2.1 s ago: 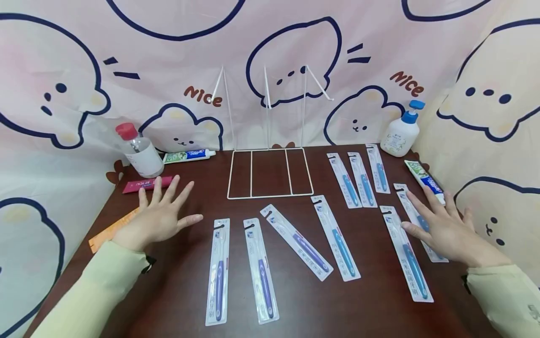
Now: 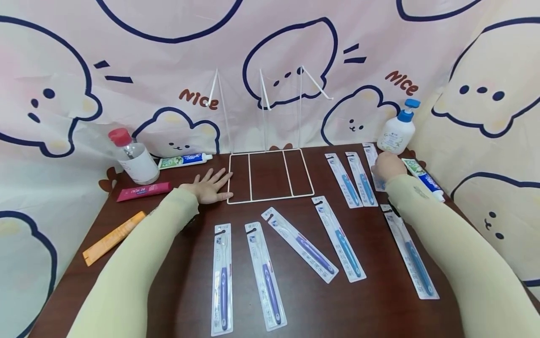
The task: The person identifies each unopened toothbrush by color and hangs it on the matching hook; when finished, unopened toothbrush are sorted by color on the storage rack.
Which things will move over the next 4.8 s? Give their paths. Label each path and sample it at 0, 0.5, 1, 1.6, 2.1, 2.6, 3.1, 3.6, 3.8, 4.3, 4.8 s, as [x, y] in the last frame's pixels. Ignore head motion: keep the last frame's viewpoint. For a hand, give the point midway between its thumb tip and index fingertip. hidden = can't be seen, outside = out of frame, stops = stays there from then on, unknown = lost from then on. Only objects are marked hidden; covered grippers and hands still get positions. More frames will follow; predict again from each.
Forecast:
packaged blue toothbrush: [373, 165] [374, 168] [373, 160] [373, 148] [337, 140] [332, 135] [322, 129] [312, 114] [309, 110] [306, 105] [301, 102]

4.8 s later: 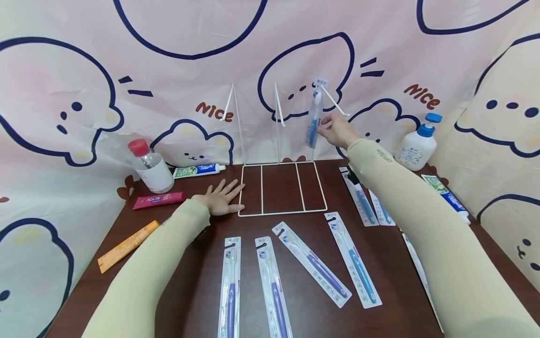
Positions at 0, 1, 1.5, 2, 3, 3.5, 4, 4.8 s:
packaged blue toothbrush: [382, 212] [380, 197] [380, 196] [377, 191] [368, 174] [351, 157] [346, 150] [329, 132]
right hand: [316, 127] [368, 187] [372, 190] unknown

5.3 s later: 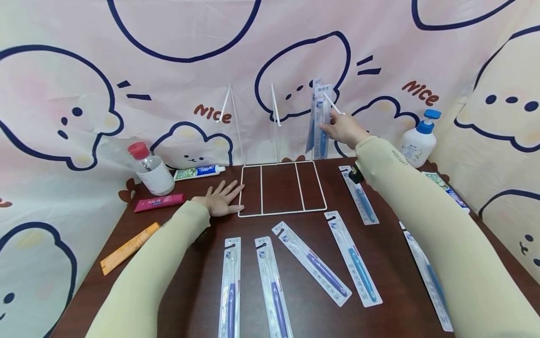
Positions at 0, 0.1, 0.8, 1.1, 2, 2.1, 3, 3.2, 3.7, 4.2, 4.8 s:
packaged blue toothbrush: [359, 196] [359, 196] [359, 196] [359, 196] [357, 198] [359, 199] [361, 185] [354, 176] [344, 155] [340, 149] [330, 134]
right hand: [316, 116] [315, 117] [320, 128] [343, 166] [352, 190] [353, 190] [356, 177] [347, 170] [336, 150] [330, 144] [321, 132]

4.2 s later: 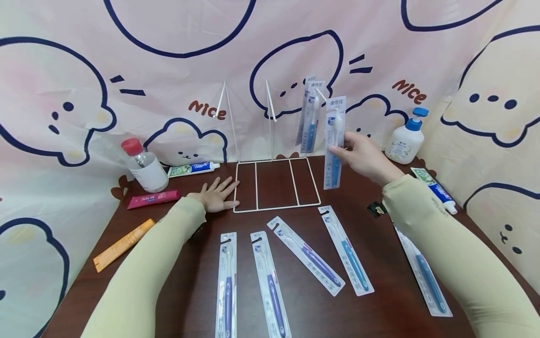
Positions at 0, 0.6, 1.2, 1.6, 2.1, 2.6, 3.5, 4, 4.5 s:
packaged blue toothbrush: [334, 143] [324, 130] [322, 125] [322, 126] [317, 127] stops
packaged blue toothbrush: hidden hidden hidden hidden [435, 234] [435, 234] [437, 236] [436, 226] [436, 217]
right hand: [324, 140] [315, 128] [314, 127] [315, 133] [343, 140] [406, 193] [421, 221] unknown

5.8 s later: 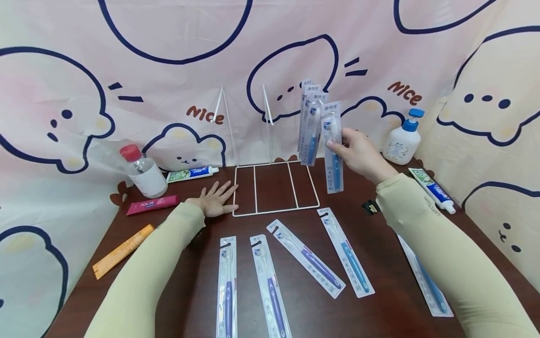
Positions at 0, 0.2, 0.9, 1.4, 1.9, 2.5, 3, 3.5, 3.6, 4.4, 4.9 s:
packaged blue toothbrush: [332, 147] [328, 143] [321, 134] [316, 134] stops
packaged blue toothbrush: [424, 273] [424, 273] [424, 273] [424, 273] [421, 263] [425, 265] [424, 261] [391, 205] [380, 193] [334, 147] [330, 146]
right hand: [321, 136] [317, 133] [310, 126] [329, 155] [388, 221] [403, 241] [395, 241] [386, 194] [380, 182] [335, 136] [332, 137]

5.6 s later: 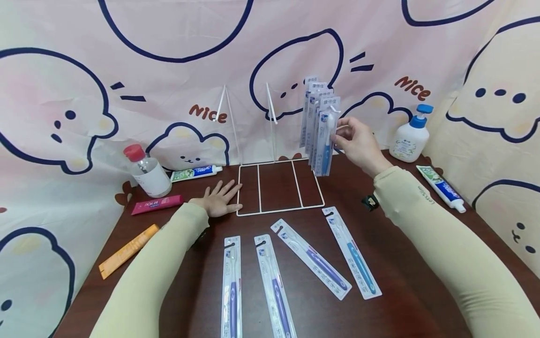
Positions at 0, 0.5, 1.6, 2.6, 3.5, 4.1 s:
packaged blue toothbrush: [352, 253] [352, 253] [385, 245] [350, 169] [333, 148] [330, 142]
right hand: [328, 132] [333, 146] [366, 229] [343, 163] [331, 143] [329, 144]

